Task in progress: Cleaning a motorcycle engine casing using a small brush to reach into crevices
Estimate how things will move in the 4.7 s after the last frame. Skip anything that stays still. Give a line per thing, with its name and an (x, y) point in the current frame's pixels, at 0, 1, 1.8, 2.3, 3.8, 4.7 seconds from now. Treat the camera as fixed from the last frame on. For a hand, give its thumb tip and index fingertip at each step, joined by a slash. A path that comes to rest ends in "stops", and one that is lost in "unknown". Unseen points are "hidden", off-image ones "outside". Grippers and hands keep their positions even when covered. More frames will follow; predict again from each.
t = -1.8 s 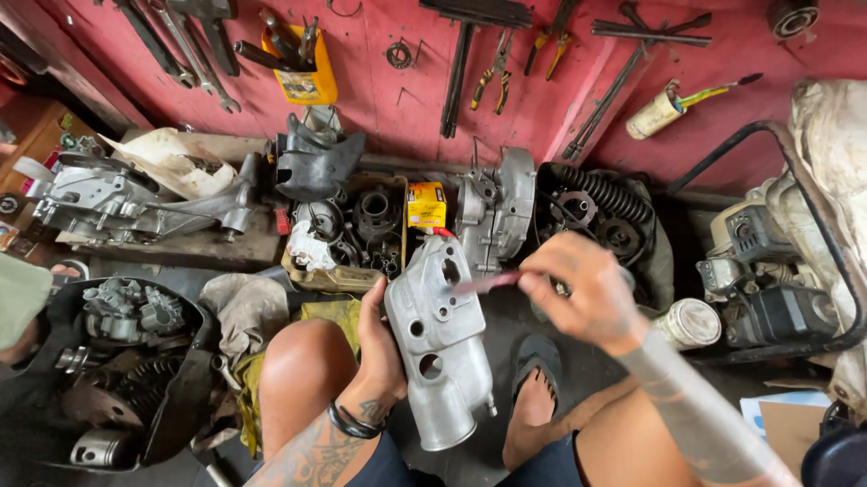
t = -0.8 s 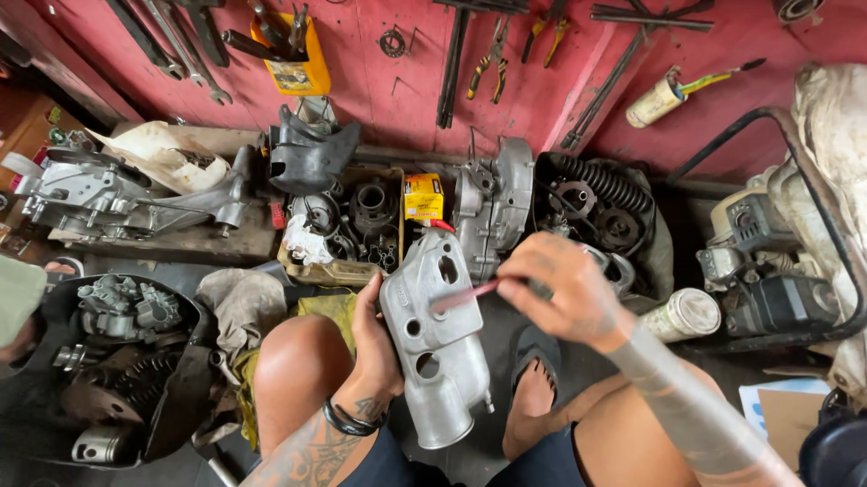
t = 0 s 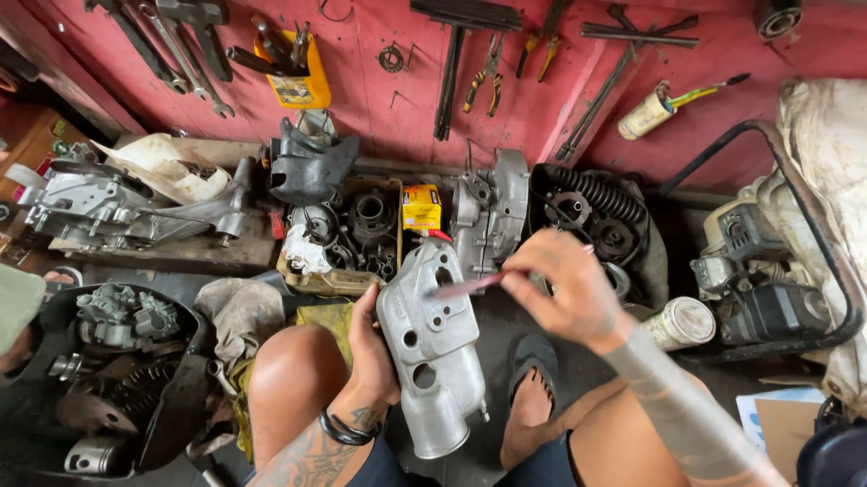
small red-handled brush: (480, 284) (481, 266) (472, 291) (473, 292) (492, 260) (490, 278)
left hand: (372, 285)/(413, 287) (381, 288)/(421, 292) (380, 289)/(420, 294) (382, 287)/(424, 286) (388, 266)/(431, 286) (391, 266)/(434, 285)

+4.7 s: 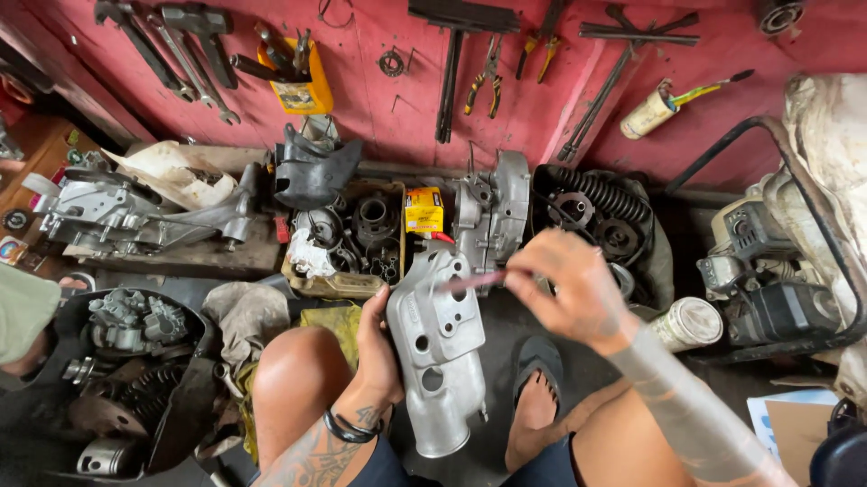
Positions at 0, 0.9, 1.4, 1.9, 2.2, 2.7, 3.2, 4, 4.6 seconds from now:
small red-handled brush: (485, 280) (471, 306) (481, 283) (495, 269) (503, 270) (484, 295) (481, 314) (484, 310) (479, 294)
left hand: (387, 268)/(431, 287) (378, 270)/(422, 289) (379, 271)/(422, 288) (386, 270)/(428, 290) (386, 270)/(428, 291) (390, 267)/(433, 287) (386, 267)/(431, 286) (385, 268)/(428, 287) (378, 289)/(417, 282)
right hand: (508, 271)/(509, 270) (499, 287)/(501, 282) (509, 273)/(510, 275) (512, 269)/(508, 269) (517, 271)/(518, 267) (509, 285)/(511, 280) (508, 295)/(508, 288) (512, 291)/(511, 282) (510, 282)/(511, 284)

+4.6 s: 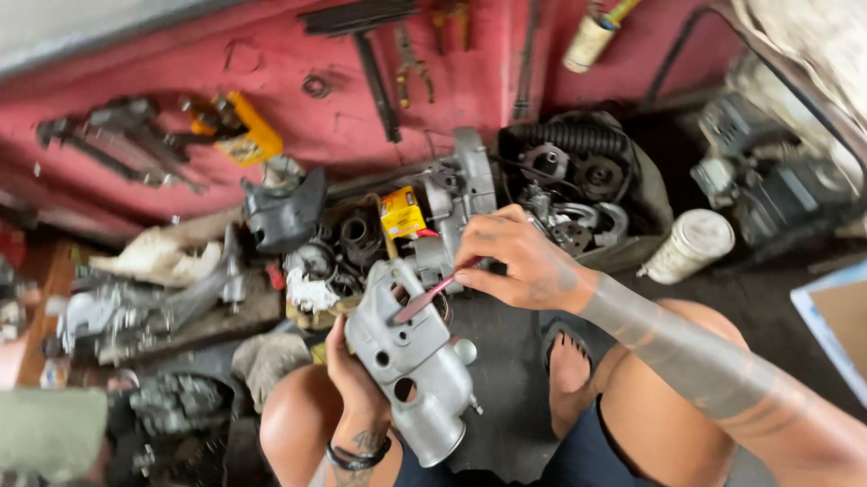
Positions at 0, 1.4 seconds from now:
silver aluminium engine casing with holes: (406, 360) (436, 411)
small red-handled brush: (429, 295) (482, 285)
left hand: (342, 318)/(383, 297) (370, 359)/(415, 348)
right hand: (455, 274)/(460, 274) (501, 278)/(508, 271)

